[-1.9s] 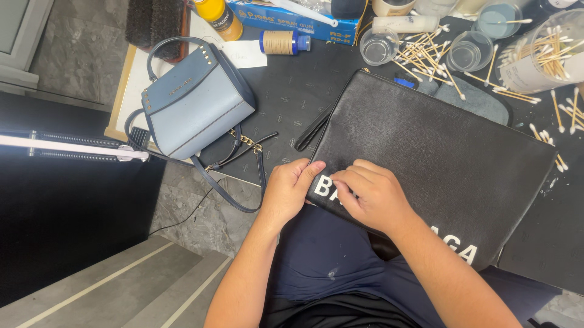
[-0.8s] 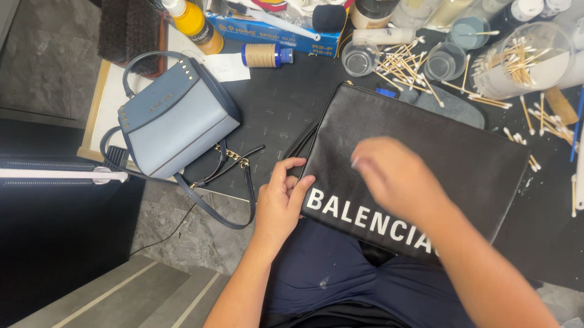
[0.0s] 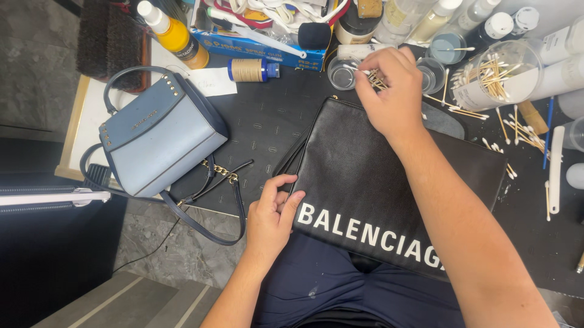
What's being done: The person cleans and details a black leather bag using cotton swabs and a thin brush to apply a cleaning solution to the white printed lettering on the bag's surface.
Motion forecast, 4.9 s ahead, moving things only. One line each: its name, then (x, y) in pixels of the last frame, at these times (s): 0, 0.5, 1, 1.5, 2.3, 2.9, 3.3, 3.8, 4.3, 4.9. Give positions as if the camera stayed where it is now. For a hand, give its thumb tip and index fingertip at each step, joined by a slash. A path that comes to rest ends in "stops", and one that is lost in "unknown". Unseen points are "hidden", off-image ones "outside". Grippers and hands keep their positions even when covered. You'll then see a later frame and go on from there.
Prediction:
black Balenciaga leather clutch: (398, 185) (401, 190) (396, 192) (388, 185) (382, 170) (385, 178) stops
cotton swab: (363, 72) (346, 206) (336, 210) (365, 73) (341, 153) (314, 208) (314, 209) (313, 212) (310, 210) (310, 207)
left hand: (301, 195)/(294, 179) (301, 189)/(293, 173) (308, 184)/(291, 178) (297, 183)/(293, 185) (296, 169)/(289, 175) (302, 176)/(285, 177) stops
right hand: (358, 76)/(366, 74) (354, 208)/(351, 196) (345, 212)/(331, 204) (366, 74)/(371, 70) (350, 153)/(344, 150) (314, 211)/(314, 206) (310, 214)/(311, 208) stops

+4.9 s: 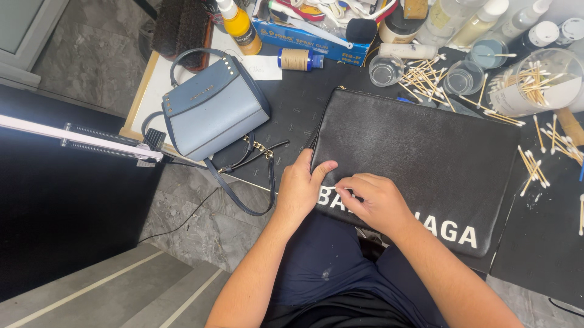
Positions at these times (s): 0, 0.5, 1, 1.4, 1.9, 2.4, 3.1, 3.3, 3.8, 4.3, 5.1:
cotton swab: (340, 189) (340, 189) (341, 189) (340, 191) (335, 190) (331, 193) (404, 51) (406, 50) (386, 93) (348, 198) (343, 197)
right hand: (338, 193)/(340, 189) (340, 195)/(341, 190) (340, 195)/(342, 190) (337, 197)/(338, 193) (334, 196)/(334, 190) (332, 197)/(332, 193) (389, 61)/(397, 61) (388, 63)/(396, 64) (383, 99)/(386, 95) (340, 202)/(342, 196) (339, 202)/(341, 196)

